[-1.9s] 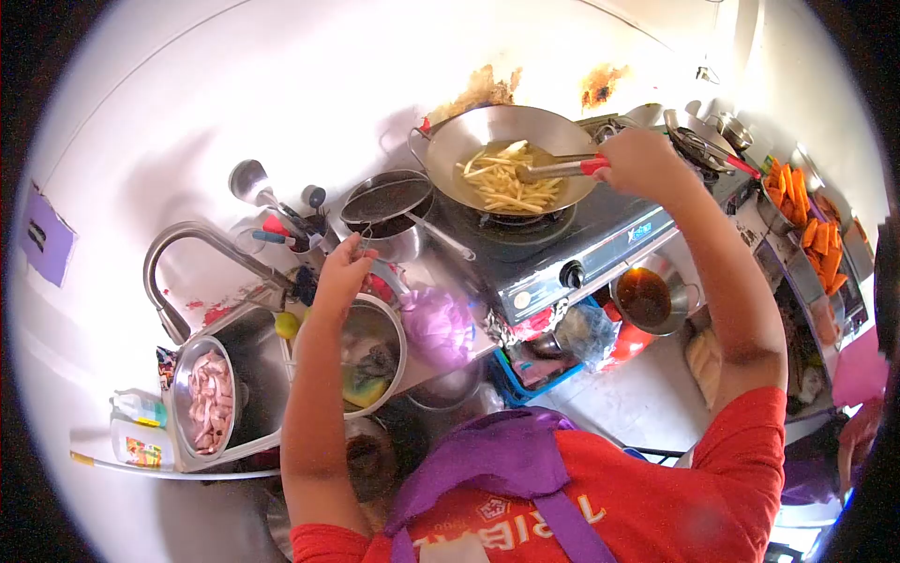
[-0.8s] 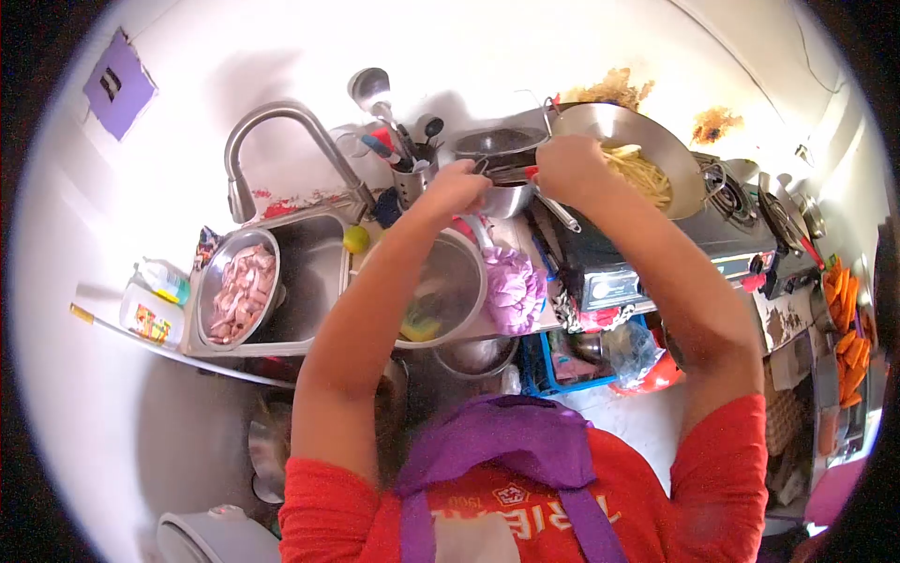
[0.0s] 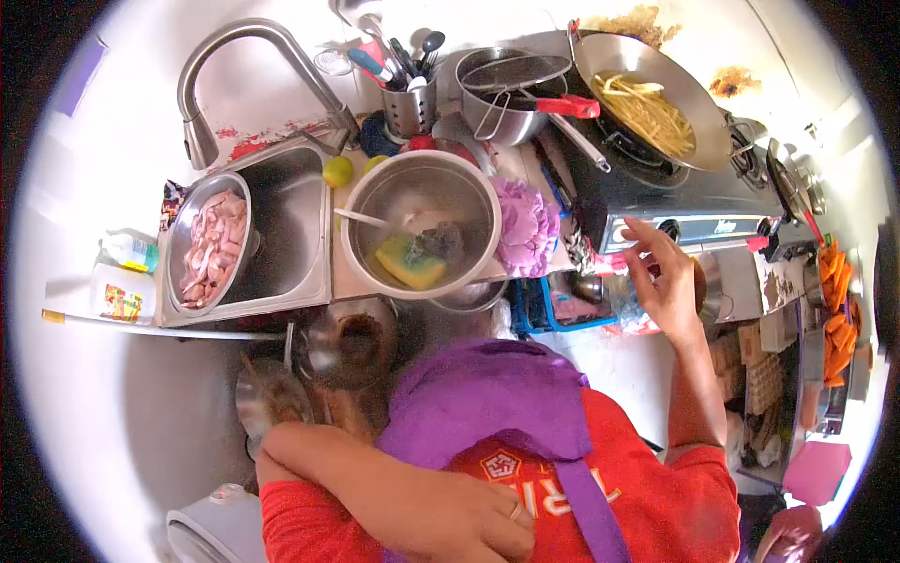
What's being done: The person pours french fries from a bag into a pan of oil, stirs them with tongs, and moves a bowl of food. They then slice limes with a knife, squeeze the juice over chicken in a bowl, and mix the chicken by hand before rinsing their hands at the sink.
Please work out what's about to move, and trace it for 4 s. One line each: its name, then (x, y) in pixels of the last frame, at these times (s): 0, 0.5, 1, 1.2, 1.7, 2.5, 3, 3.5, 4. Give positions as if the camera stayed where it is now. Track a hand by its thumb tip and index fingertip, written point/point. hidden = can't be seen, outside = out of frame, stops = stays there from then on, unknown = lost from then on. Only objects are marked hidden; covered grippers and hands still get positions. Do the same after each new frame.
left hand: outside/(555, 560) outside unknown
right hand: (631, 254)/(630, 220) (518, 300)/(513, 278) (386, 353)/(371, 339) (384, 355)/(368, 346) (410, 367)/(393, 363) (406, 363)/(392, 360) (394, 351)/(378, 345) (260, 238)/(260, 210) (211, 219)/(208, 196)

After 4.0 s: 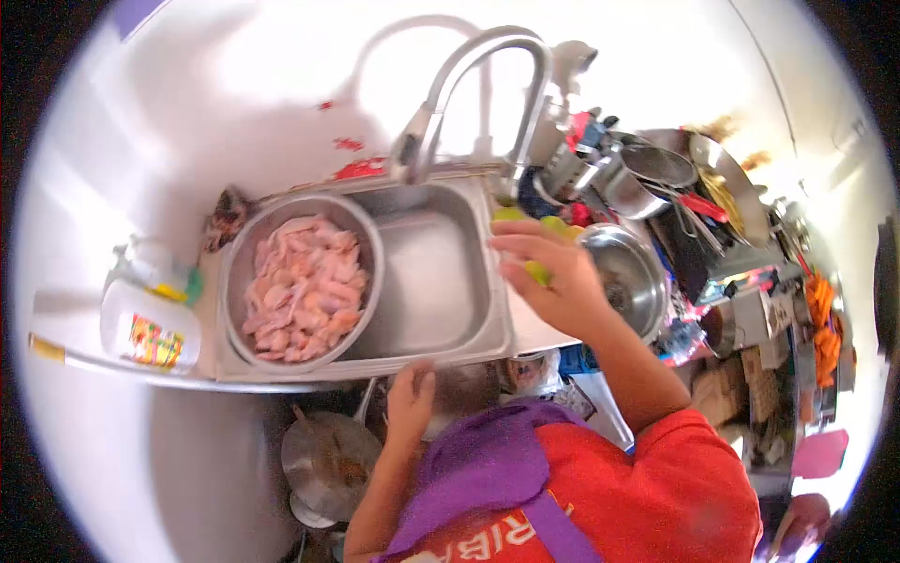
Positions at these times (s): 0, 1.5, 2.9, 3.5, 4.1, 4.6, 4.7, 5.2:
steel bowl with sponge and scourer: (619, 284) (655, 360) (655, 343) stops
wooden-handled cleaver knife: (618, 220) (618, 220) (618, 220) (610, 213) (610, 289) (605, 291) (602, 288) (592, 265)
large dark green lime: (536, 272) (536, 272) (553, 304) (554, 296) (571, 305) stops
left hand: (430, 376)/(429, 366) (546, 305)/(543, 297) (569, 320)/(570, 279) (566, 317)/(552, 280) (582, 321)/(568, 289) (579, 319)/(569, 289) (579, 315)/(566, 285) (578, 318)/(571, 291)
right hand: (510, 265)/(501, 234) (653, 387)/(656, 382) (680, 332)/(690, 319) (616, 241)/(629, 219) (621, 326)/(634, 291) (621, 327)/(629, 292) (620, 322)/(627, 289) (609, 297)/(615, 267)

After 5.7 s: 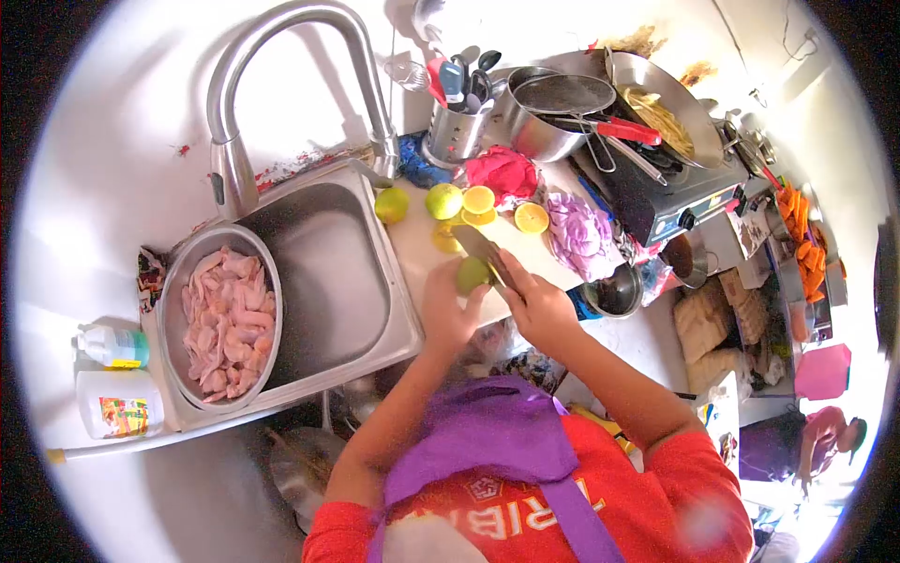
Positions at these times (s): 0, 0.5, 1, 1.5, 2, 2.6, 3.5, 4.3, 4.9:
wooden-handled cleaver knife: (485, 256) (478, 261) (478, 261) (476, 261) (499, 241) (477, 250) (455, 246) (468, 257) (465, 266)
left hand: (484, 288)/(461, 260) (478, 287)/(454, 261) (484, 287)/(463, 261) (479, 293)/(459, 264) (474, 286)/(453, 260) (475, 286)/(455, 264) (472, 282)/(450, 260) (480, 289)/(457, 263) (456, 270)/(426, 249)
right hand: (507, 294)/(505, 251) (504, 302)/(500, 260) (505, 297)/(495, 256) (504, 294)/(492, 255) (527, 275)/(521, 234) (509, 289)/(504, 245) (486, 282)/(481, 241) (488, 295)/(486, 254) (493, 301)/(482, 259)

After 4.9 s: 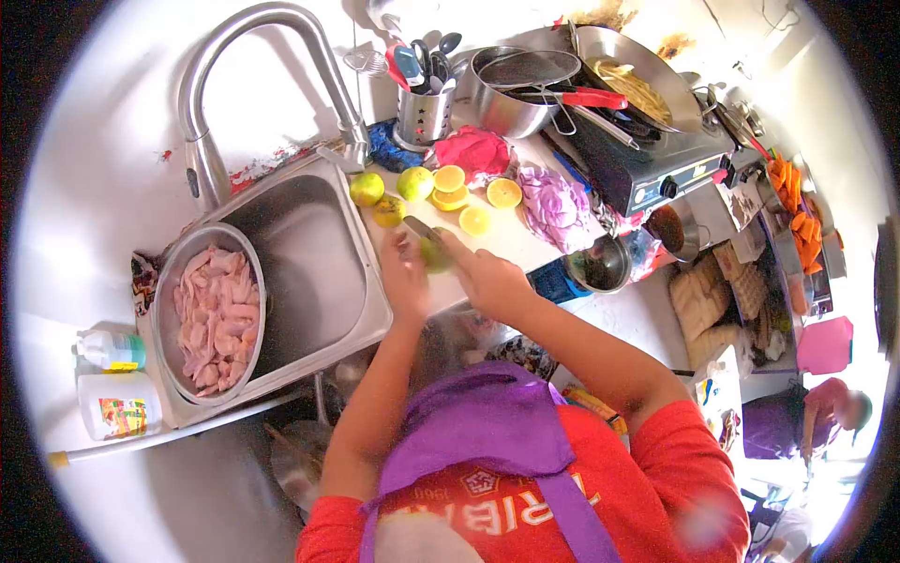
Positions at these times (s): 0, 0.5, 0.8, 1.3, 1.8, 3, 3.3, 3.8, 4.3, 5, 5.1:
wooden-handled cleaver knife: (430, 239) (430, 231) (445, 230) (444, 224) (453, 224) (453, 238) (453, 238) (440, 232) (422, 226) (412, 222) (423, 228)
large dark green lime: (433, 253) (435, 250) (397, 243) (430, 245) (443, 246) (438, 257) (439, 253) (438, 252) (433, 250) stops
left hand: (425, 246)/(397, 229) (457, 263)/(427, 233) (418, 251)/(383, 230) (438, 263)/(414, 230) (451, 267)/(429, 229) (446, 267)/(426, 247) (446, 269)/(422, 245) (441, 270)/(422, 245) stops
right hand: (462, 274)/(449, 233) (462, 267)/(451, 228) (469, 256)/(460, 217) (475, 257)/(471, 214) (485, 257)/(483, 217) (485, 271)/(484, 231) (484, 270)/(483, 228) (472, 265)/(469, 222) (454, 258)/(446, 215) (439, 252)/(433, 211) (447, 258)/(443, 218)

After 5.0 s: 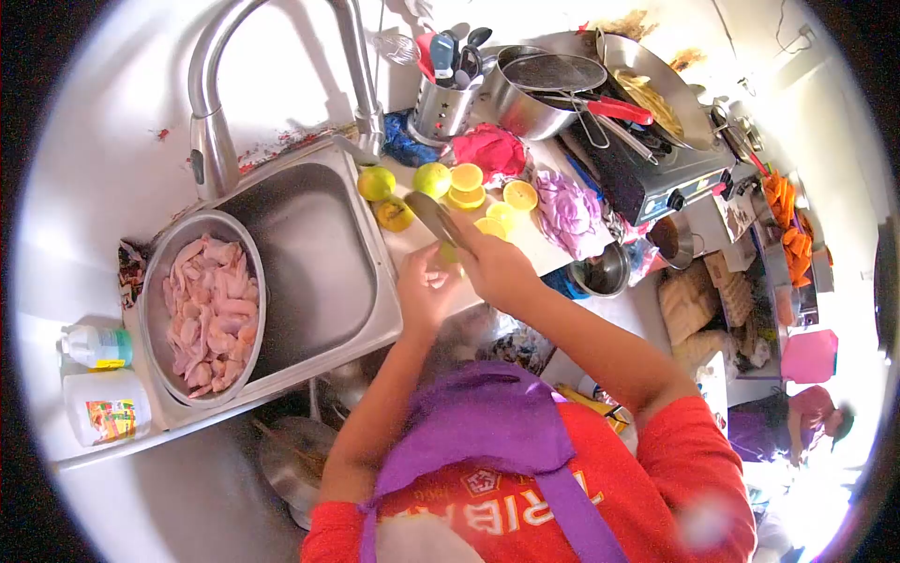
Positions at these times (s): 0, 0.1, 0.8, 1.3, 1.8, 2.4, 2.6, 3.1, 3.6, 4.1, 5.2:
wooden-handled cleaver knife: (437, 222) (448, 230) (452, 242) (500, 202) (584, 226) (565, 222) (548, 227) (464, 264) (432, 239) (429, 255) (448, 241)
large dark green lime: (447, 253) (449, 254) (447, 253) (441, 224) hidden hidden hidden hidden hidden hidden hidden
yellow-green lime: (432, 180) (432, 180) (432, 180) (432, 180) (432, 180) (434, 175) (422, 175) (432, 282) (437, 273) (429, 278) (425, 274)
left hand: (455, 269)/(436, 243) (457, 268)/(439, 243) (467, 273)/(438, 241) (457, 242)/(422, 206) (488, 251)/(482, 205) (448, 188)/(430, 150) (441, 192)/(411, 161) (449, 301)/(421, 273) (450, 290)/(425, 272) (438, 294)/(416, 275) (436, 289)/(414, 259)
right hand: (465, 256)/(459, 213) (473, 262)/(469, 220) (476, 281)/(473, 242) (522, 232)/(527, 192) (593, 247)/(606, 222) (581, 244)/(590, 214) (569, 256)/(576, 219) (498, 297)/(492, 254) (470, 268)/(461, 225) (459, 286)/(449, 244) (484, 275)/(474, 231)

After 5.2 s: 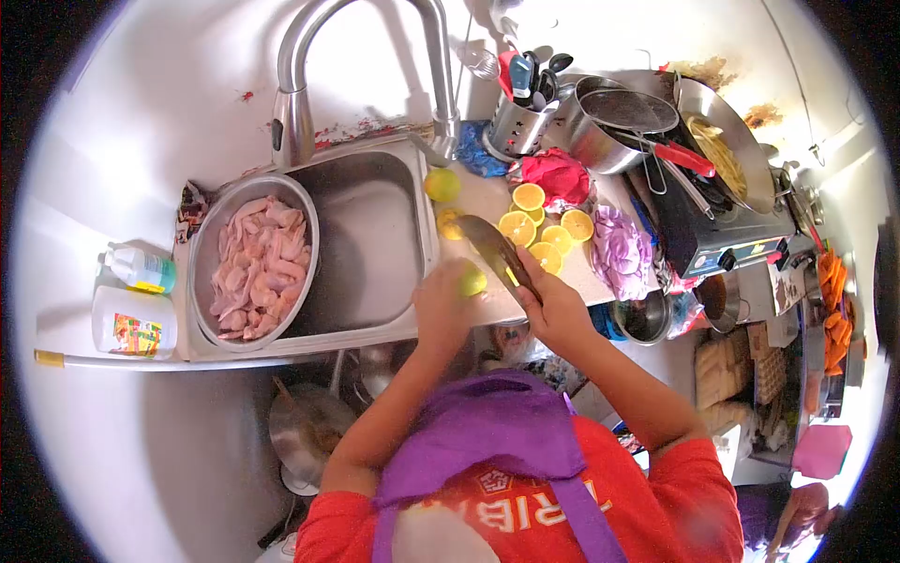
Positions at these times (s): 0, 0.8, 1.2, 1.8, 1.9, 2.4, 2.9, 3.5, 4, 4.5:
wooden-handled cleaver knife: (496, 253) (462, 244) (463, 251) (468, 266) (472, 266) (471, 273) (494, 285) (490, 278) (535, 227) (599, 251)
yellow-green lime: (470, 280) (470, 276) (466, 274) (461, 271) (462, 271) (460, 270) (469, 279) (459, 274) (485, 214) (500, 198)
left hand: (477, 296)/(462, 263) (472, 297)/(459, 268) (464, 295)/(451, 268) (463, 291)/(448, 267) (465, 290)/(449, 266) (465, 288)/(444, 265) (477, 297)/(460, 262) (465, 291)/(445, 263) (503, 235)/(483, 196) (476, 192)/(467, 164)
right hand: (523, 293)/(523, 249) (495, 283)/(495, 239) (488, 280)/(487, 234) (488, 300)/(490, 258) (490, 300)/(493, 256) (489, 307)/(486, 265) (517, 320)/(512, 275) (510, 307)/(506, 267) (551, 261)/(558, 220) (614, 278)/(627, 243)

